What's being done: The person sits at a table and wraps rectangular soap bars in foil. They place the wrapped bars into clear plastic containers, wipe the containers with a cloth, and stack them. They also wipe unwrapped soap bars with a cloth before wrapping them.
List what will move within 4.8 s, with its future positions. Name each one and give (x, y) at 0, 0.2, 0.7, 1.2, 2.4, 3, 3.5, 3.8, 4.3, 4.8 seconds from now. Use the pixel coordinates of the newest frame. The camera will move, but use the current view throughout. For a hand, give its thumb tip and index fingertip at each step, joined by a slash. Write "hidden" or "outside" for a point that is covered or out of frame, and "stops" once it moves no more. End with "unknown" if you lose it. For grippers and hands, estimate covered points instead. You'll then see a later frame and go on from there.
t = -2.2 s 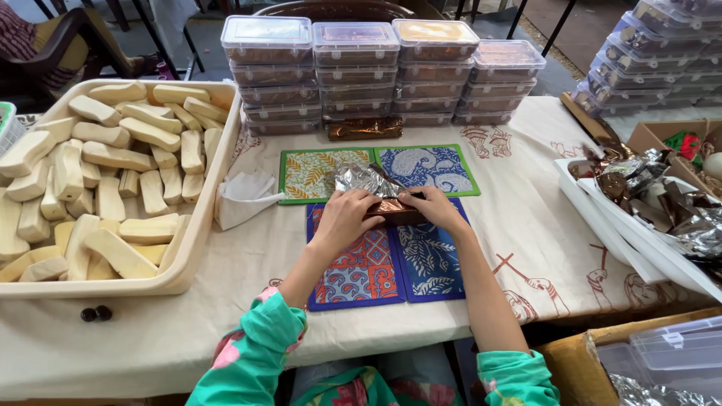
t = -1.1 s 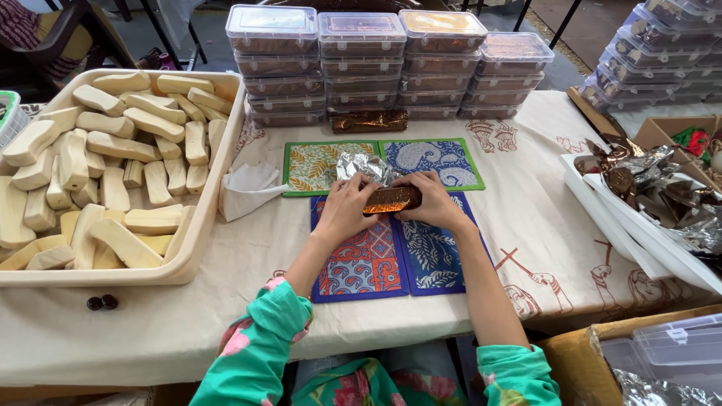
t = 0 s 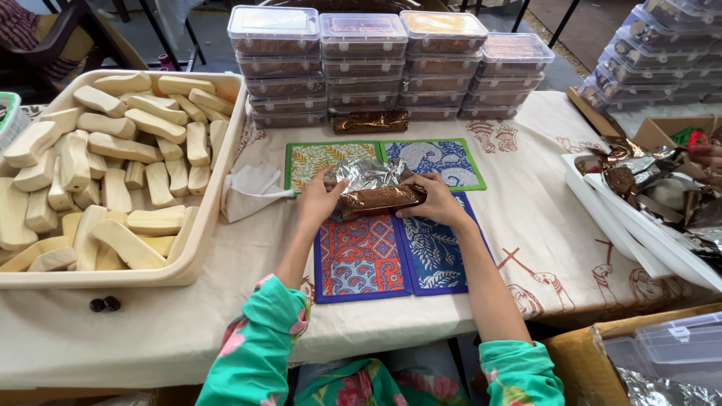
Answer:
left hand: (349, 180)/(329, 168) (354, 188)/(347, 185) (353, 175)/(352, 170) (366, 189)/(356, 171) (363, 187)/(342, 141) (376, 203)/(369, 192) (373, 194)/(362, 195) (356, 188)/(357, 184) (384, 209)/(376, 162) (376, 203)/(373, 192)
right hand: (399, 219)/(402, 187) (400, 219)/(403, 188) (401, 219)/(403, 188) (397, 222)/(402, 188) (405, 191)/(402, 168) (403, 201)/(399, 177) (403, 195)/(402, 186) stops

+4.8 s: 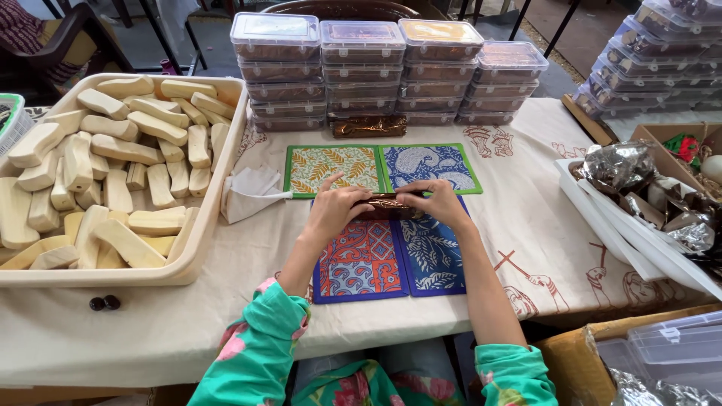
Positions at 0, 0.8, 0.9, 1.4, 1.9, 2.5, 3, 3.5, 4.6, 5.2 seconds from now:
copper foil-wrapped soap bar: (382, 205) (381, 202) (382, 202) (382, 203) (379, 160) (370, 123) (366, 125) (365, 121) (360, 122) (365, 118)
left hand: (373, 208)/(370, 196) (361, 204)/(363, 190) (362, 205)/(363, 190) (360, 208)/(363, 188) (358, 165)/(361, 144) (354, 123)/(353, 113) (344, 117)/(342, 117) (345, 117)/(335, 115) (352, 129)/(330, 101) (398, 192)/(399, 176)
right hand: (400, 199)/(398, 190) (399, 207)/(399, 188) (400, 205)/(398, 188) (401, 200)/(400, 186) (401, 158)/(399, 144) (388, 121)/(388, 113) (393, 116)/(391, 112) (380, 119)/(387, 109) (375, 136)/(386, 112) (364, 183)/(366, 155)

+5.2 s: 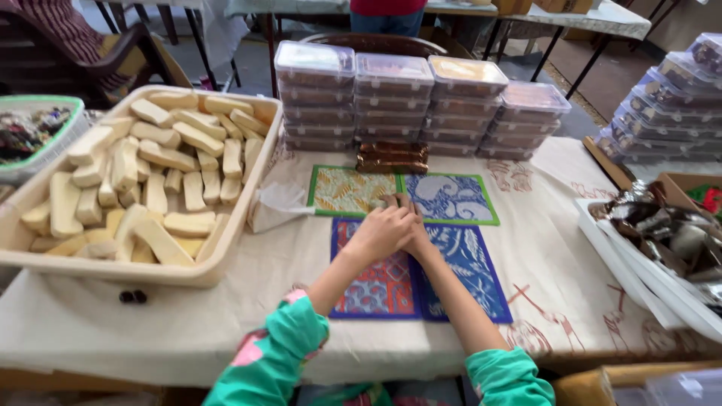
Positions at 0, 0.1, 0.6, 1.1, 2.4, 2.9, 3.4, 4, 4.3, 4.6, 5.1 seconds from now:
clear plastic container with hinged lid: (689, 405) (689, 405) (689, 405) (693, 359) (379, 181) (395, 194) (391, 203) (390, 223) (398, 218) stops
left hand: (411, 235)/(413, 220) (404, 240)/(406, 220) (395, 212)/(392, 210) (721, 397)/outside (379, 216)/(391, 199) (394, 224)/(401, 207) (386, 200)/(387, 186) (351, 176)/(338, 172) (380, 215)/(371, 186) (390, 223)/(366, 184) (379, 211)/(363, 185)
right hand: (378, 223)/(382, 196) (378, 227)/(380, 202) (393, 218)/(398, 204) (386, 211)/(391, 201) (478, 184)/(461, 183) (448, 178)/(438, 176) (440, 177)/(432, 163) (420, 187)/(428, 182) (431, 189)/(441, 184) (418, 199)/(432, 177) (427, 197)/(431, 169)

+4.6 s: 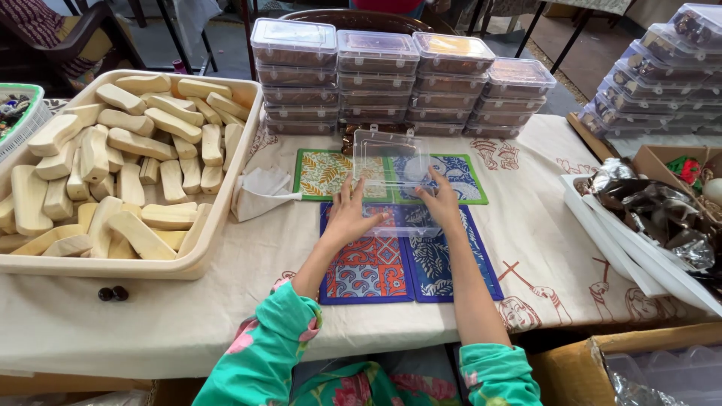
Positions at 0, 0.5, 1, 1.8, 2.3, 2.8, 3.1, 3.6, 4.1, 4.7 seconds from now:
copper foil-wrapped soap bar: (377, 147) (377, 147) (377, 147) (382, 134) (349, 117) (367, 142) (393, 159) (398, 168) (395, 170) (390, 188)
clear plastic container with hinged lid: (395, 212) (395, 213) (399, 212) (395, 195) (392, 201) (397, 214) stops
left hand: (388, 217)/(362, 174) (376, 205)/(358, 175) (329, 114)/(342, 112) (370, 152)/(370, 133) (352, 140)/(330, 127) (368, 159)/(352, 154) (386, 174)/(373, 165) (399, 184)/(388, 168) (394, 185)/(391, 168) (376, 169)/(373, 162)
right hand: (417, 189)/(431, 165) (427, 187)/(432, 157) (432, 187)/(438, 156) (429, 178)/(434, 147) (428, 184)/(431, 150) (407, 179)/(403, 165) (426, 166)/(407, 161) (421, 172)/(407, 170) (417, 170)/(412, 169) (407, 182)/(405, 180)

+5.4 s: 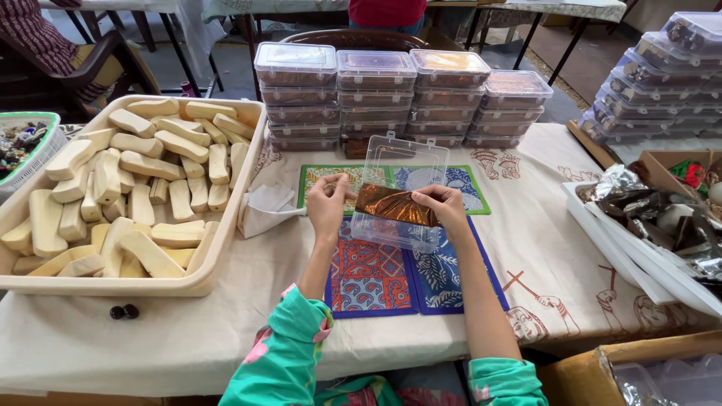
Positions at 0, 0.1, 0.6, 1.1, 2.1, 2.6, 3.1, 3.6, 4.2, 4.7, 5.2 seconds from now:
copper foil-wrapped soap bar: (397, 204) (398, 203) (394, 217) (402, 228) (403, 230) (401, 231) (400, 230) (394, 230) (388, 234) stops
left hand: (347, 178)/(346, 179) (345, 177)/(346, 181) (347, 185)/(342, 188) (398, 217)/(393, 214) (405, 250)/(391, 224) (404, 250)/(390, 224) (407, 249)/(391, 226) (408, 247)/(391, 222) (364, 220)/(365, 186) (360, 226)/(362, 197) (368, 210)/(367, 208)
right hand: (415, 195)/(414, 194) (417, 193)/(415, 192) (409, 204)/(407, 204) (404, 211)/(404, 210) (413, 207)/(408, 200) (429, 225)/(418, 220) (428, 222)/(419, 219) (388, 219)/(406, 223) (383, 240)/(401, 225) stops

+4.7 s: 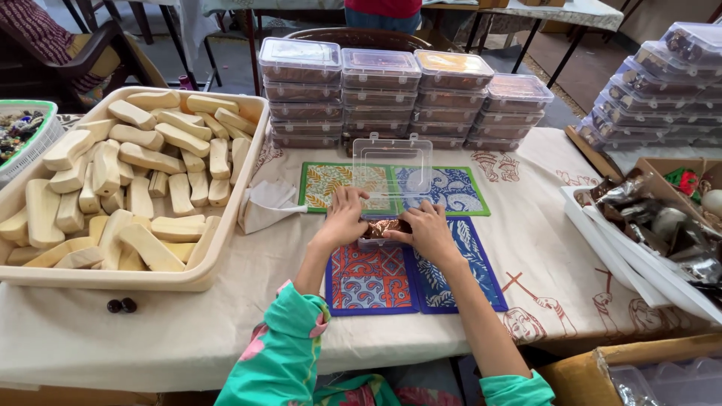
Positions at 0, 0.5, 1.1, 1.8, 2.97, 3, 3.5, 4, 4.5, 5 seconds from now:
copper foil-wrapped soap bar: (389, 229) (389, 230) (391, 228) (391, 219) (384, 217) (384, 217) (383, 216) (387, 213) (385, 220) (394, 220)
copper foil-wrapped soap bar: (378, 147) (378, 147) (378, 147) (378, 147) (374, 138) (374, 137) (377, 139) (359, 127) (336, 134) (385, 165)
left hand: (361, 223)/(363, 194) (369, 207)/(368, 205) (359, 203)/(362, 195) (353, 188)/(328, 170) (368, 151)/(371, 132) (369, 151)/(370, 133) (374, 155)/(370, 136) (355, 147)/(343, 128) (335, 148)/(335, 150) (382, 171)/(388, 170)
right hand: (385, 237)/(403, 222) (386, 237)/(403, 223) (385, 237)/(402, 220) (383, 234)/(399, 207) (382, 231)/(389, 203) (382, 231)/(389, 202) (380, 230)/(389, 202) (383, 229)/(393, 202) (394, 217)/(394, 196) (414, 186)/(413, 170)

